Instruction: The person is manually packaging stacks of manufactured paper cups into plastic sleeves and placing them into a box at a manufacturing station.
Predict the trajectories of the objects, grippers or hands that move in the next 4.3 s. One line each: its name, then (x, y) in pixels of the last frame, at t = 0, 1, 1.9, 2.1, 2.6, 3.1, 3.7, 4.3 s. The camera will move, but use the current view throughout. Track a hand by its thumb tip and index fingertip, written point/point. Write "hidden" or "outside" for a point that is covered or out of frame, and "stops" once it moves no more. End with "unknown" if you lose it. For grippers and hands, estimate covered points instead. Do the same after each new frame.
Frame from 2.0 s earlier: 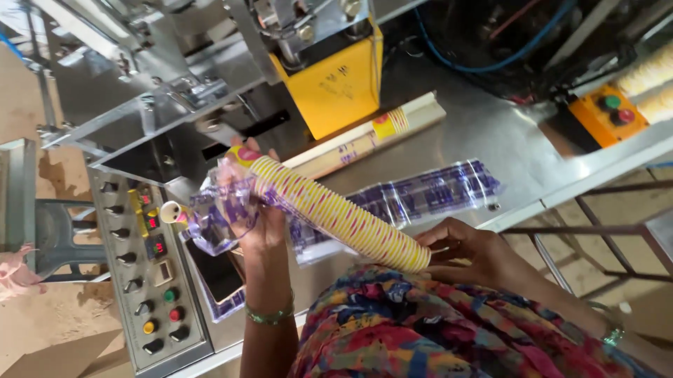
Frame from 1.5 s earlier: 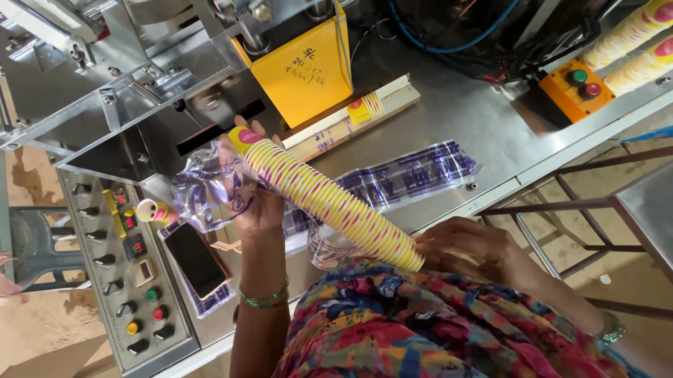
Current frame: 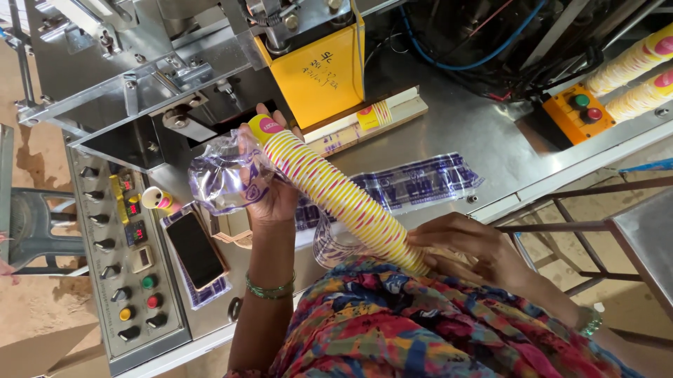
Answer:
long stack of yellow paper cups: (339, 195) (338, 200) (345, 205) (344, 205) (344, 204) (341, 206) (342, 211) (340, 225)
clear purple-printed plastic sleeve: (237, 176) (234, 182) (233, 187) (231, 186) (232, 188) (235, 189) (239, 196) (237, 215)
left hand: (249, 162)/(246, 129) (240, 147)/(244, 129) (240, 142)/(249, 121) (241, 142)/(249, 118) (245, 141)/(256, 110) (243, 149)/(254, 126) (241, 153)/(256, 134) (235, 194)/(255, 154)
right hand: (435, 270)/(416, 237) (414, 261)/(400, 231) (401, 259)/(388, 225) (403, 261)/(388, 226) (396, 256)/(382, 218) (388, 252)/(373, 211) (378, 243)/(365, 200) (370, 248)/(357, 203)

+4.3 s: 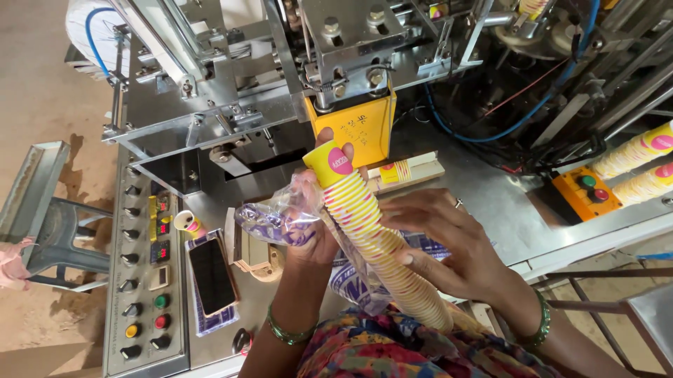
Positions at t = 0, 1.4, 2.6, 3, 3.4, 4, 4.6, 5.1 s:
long stack of yellow paper cups: (373, 237) (420, 220) (395, 216) (367, 275) (320, 308) hidden hidden (510, 156)
clear purple-printed plastic sleeve: (289, 218) (327, 208) (381, 297) (411, 297) (405, 299) (394, 222) (435, 227) (489, 166)
left hand: (292, 200)/(312, 172) (319, 153)/(312, 137) (382, 236)/(382, 230) (397, 278)/(389, 272) (436, 268)/(428, 261) (427, 261)/(404, 209) (425, 242)/(408, 199) (384, 207)/(388, 196)
right hand: (396, 260)/(388, 221) (411, 197)/(424, 133) (417, 237)/(407, 223) (430, 267)/(422, 243) (412, 269)/(388, 232) (406, 227)/(401, 226) (512, 219)/(490, 206) (402, 238)/(409, 234)

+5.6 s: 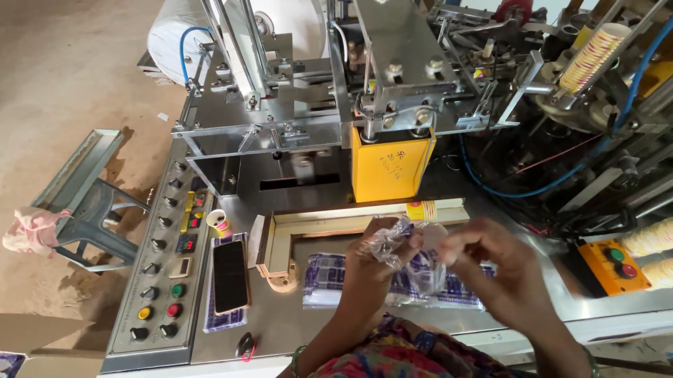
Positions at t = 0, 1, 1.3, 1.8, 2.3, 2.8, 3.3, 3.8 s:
long stack of yellow paper cups: (423, 273) (397, 254) (386, 272) (364, 305) (421, 303) (401, 292) (397, 300) (392, 298)
clear purple-printed plastic sleeve: (410, 260) (408, 241) (402, 243) (386, 274) (413, 284) (401, 282) (395, 289) (395, 287)
left hand: (414, 245)/(412, 228) (383, 230)/(392, 207) (359, 267)/(376, 253) (389, 252)/(407, 238) (415, 291)/(406, 280) (393, 264)/(401, 246) (383, 257)/(384, 268) (391, 254)/(398, 268)
right hand: (455, 253)/(449, 246) (460, 230)/(452, 220) (463, 219)/(451, 194) (407, 293)/(395, 286) (418, 246)/(408, 238) (413, 261)/(420, 229) (402, 269)/(406, 254) (410, 271)/(416, 252)

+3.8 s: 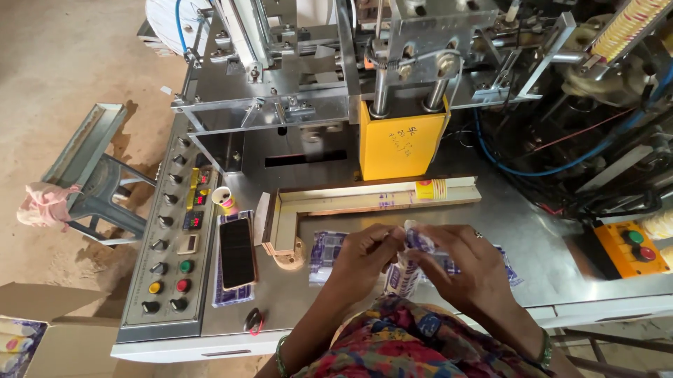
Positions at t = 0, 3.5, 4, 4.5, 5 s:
medium stack of yellow paper cups: (626, 27) (626, 27) outside outside (588, 16)
right hand: (419, 252)/(425, 234) (421, 240)/(421, 230) (586, 60)/(647, 26) (570, 14)/outside (543, 80)/(570, 42)

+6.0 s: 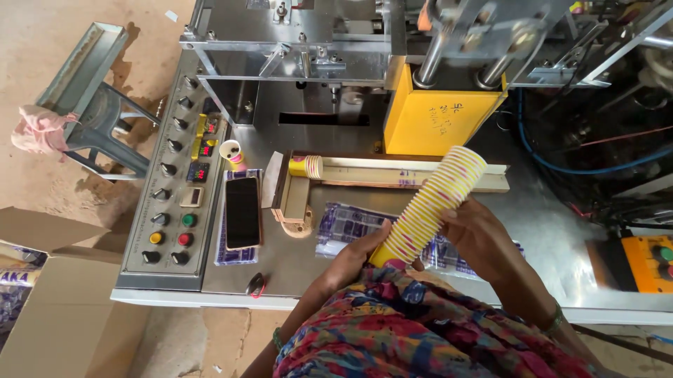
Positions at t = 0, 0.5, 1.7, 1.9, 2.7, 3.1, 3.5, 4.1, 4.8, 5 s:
pile of flat purple-printed sleeves: (421, 244) (421, 244) (421, 244) (421, 244) (435, 242) (432, 244) (437, 239) (430, 239) (418, 233) (418, 233)
medium stack of yellow paper cups: (431, 208) (431, 211) (358, 167) stops
left hand: (382, 222)/(411, 240) (386, 227)/(399, 235) (332, 222)/(335, 217) (344, 225)/(345, 221) (371, 249)/(371, 228) (362, 270)/(372, 207) (363, 271)/(365, 213) (385, 224)/(379, 200) (371, 231)/(357, 205) (372, 230)/(358, 204)
right hand: (445, 209)/(432, 193) (430, 222)/(422, 203) (405, 199)/(406, 196) (397, 193)/(416, 176) (472, 278)/(485, 248) (479, 290)/(483, 227) (489, 267)/(483, 214) (399, 230)/(404, 201) (400, 232)/(412, 203) (433, 232)/(448, 207)

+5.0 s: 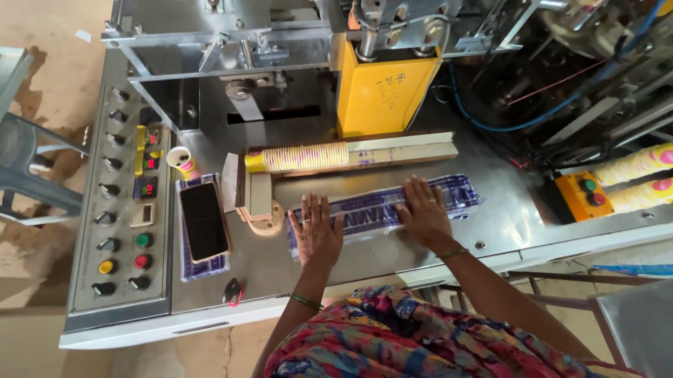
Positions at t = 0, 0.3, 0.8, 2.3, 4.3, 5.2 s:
left hand: (341, 216)/(322, 193) (340, 218)/(322, 196) (336, 234)/(327, 213) (343, 243)/(329, 215) unknown
right hand: (398, 207)/(407, 181) (418, 208)/(433, 183) (491, 205)/(519, 203) (492, 214)/(507, 216) (495, 222)/(508, 220) (493, 221)/(505, 219)

